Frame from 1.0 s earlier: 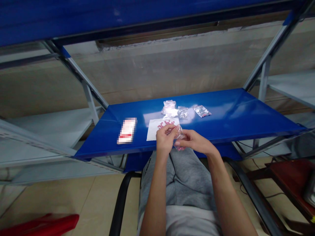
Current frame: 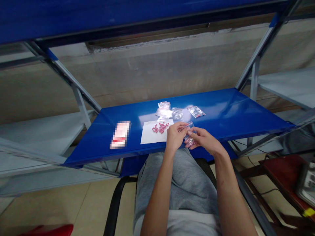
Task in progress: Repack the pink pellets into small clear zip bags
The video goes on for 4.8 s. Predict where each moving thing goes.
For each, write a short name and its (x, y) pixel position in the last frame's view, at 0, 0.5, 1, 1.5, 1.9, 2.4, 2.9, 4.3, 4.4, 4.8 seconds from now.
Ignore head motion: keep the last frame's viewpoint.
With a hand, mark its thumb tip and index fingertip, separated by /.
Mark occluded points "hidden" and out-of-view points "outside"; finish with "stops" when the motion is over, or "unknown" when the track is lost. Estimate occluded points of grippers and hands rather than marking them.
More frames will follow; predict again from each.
small clear zip bag: (188, 135) (199, 128) (203, 123) (202, 125) (201, 125) (193, 129) stops
small clear zip bag: (179, 114) (179, 114) (179, 114) (179, 114) (179, 114) (177, 113) (178, 117) (166, 134) (166, 134) (172, 142)
left hand: (188, 128)/(189, 125) (195, 126)/(195, 124) (199, 118)/(196, 115) (200, 131)/(200, 124) (197, 128)/(197, 121) (178, 131)/(176, 119) (182, 134)/(184, 127) (159, 135)/(159, 131) (158, 134)/(158, 132) (168, 139)/(167, 133)
right hand: (185, 133)/(186, 135) (190, 130)/(195, 134) (207, 125)/(205, 121) (208, 135)/(201, 126) (204, 127)/(199, 120) (180, 111)/(179, 108) (185, 114)/(181, 112) (173, 136)/(175, 132) (172, 138)/(174, 132) (167, 136)/(169, 134)

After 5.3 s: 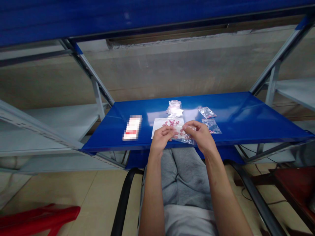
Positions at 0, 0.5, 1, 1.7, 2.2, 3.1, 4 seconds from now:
small clear zip bag: (183, 135) (184, 139) (182, 136) (179, 138) (179, 138) (176, 136) (169, 133)
left hand: (177, 130)/(174, 130) (180, 134)/(178, 134) (177, 130)/(174, 129) (183, 144)/(178, 125) (186, 148)/(182, 134) (183, 142)/(177, 128) (174, 137)/(168, 128)
right hand: (183, 127)/(184, 127) (181, 131)/(180, 134) (182, 127)/(182, 130) (179, 133)/(180, 130) (178, 133)/(178, 131) (179, 136)/(177, 132) (179, 123)/(177, 123)

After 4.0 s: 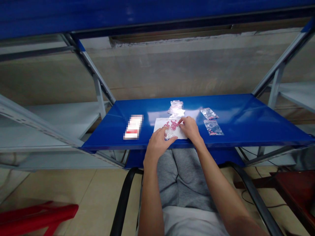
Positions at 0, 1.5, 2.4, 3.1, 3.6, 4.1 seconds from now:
right hand: (181, 123)/(179, 123) (182, 121)/(180, 121) (177, 123)/(175, 125) (181, 122)/(177, 122) (174, 128)/(172, 130) (181, 125)/(179, 126)

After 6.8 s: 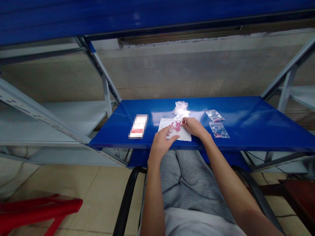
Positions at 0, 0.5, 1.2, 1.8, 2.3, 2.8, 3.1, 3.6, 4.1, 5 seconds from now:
small clear zip bag: (172, 132) (173, 131) (173, 131) (173, 130) (174, 130) (176, 137) (180, 136) (184, 136) (182, 136) (186, 137)
left hand: (178, 136)/(173, 126) (179, 135)/(176, 125) (180, 136)/(175, 124) (179, 136)/(175, 124) (179, 134)/(175, 123) (175, 131)/(170, 120) (176, 129)/(176, 127) (178, 129)/(177, 130) (177, 128)/(176, 129) (186, 131)/(185, 131)
right hand: (183, 124)/(183, 124) (176, 128)/(175, 132) (184, 125)/(181, 124) (183, 125)/(181, 126) (179, 126)/(177, 129) (181, 129)/(182, 129) (187, 130)/(186, 125) (187, 129)/(186, 128) (186, 128)/(187, 130) (187, 130)/(189, 137)

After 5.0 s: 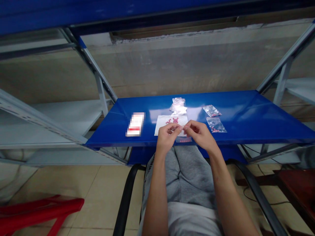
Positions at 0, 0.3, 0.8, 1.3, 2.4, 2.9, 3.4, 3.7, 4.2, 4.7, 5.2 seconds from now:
small clear zip bag: (183, 134) (185, 134) (190, 131) (189, 132) (210, 132) (228, 124) (234, 118) (234, 118) (227, 117) (228, 120) (228, 120)
left hand: (183, 127)/(182, 128) (185, 128)/(182, 130) (185, 126)/(184, 127) (185, 127)/(185, 127) (201, 126)/(202, 131) (211, 115)/(213, 116) (219, 117)/(217, 117) (222, 124)/(220, 116) (216, 121)/(214, 116) (205, 114)/(206, 111) (207, 116)/(207, 117)
right hand: (183, 126)/(186, 133) (183, 128)/(184, 134) (190, 125)/(190, 131) (187, 128)/(187, 129) (204, 127)/(202, 133) (221, 124)/(220, 126) (232, 120)/(236, 117) (226, 124)/(227, 116) (218, 123)/(217, 120) stops

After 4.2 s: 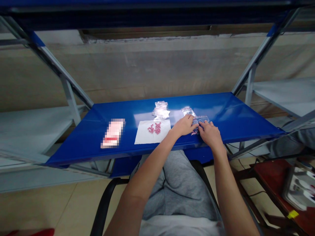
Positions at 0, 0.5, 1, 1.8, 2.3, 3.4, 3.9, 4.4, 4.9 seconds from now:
small clear zip bag: hidden (162, 114) (162, 114) (162, 115) (159, 114) (161, 135) (165, 138) stops
left hand: (197, 125)/(196, 119) (187, 118)/(188, 115) (189, 120)/(190, 121) (158, 115)/(153, 110) (156, 110)/(154, 106) (154, 135)/(156, 131) (159, 137)/(157, 139) (164, 138)/(164, 135) (161, 141)/(164, 139)
right hand: (199, 127)/(199, 123) (200, 127)/(200, 124) (198, 128)/(199, 124) (169, 115)/(168, 114) (167, 114)/(168, 113) (167, 135)/(164, 133) (169, 138)/(166, 131) (162, 143)/(163, 131) (164, 143)/(164, 134)

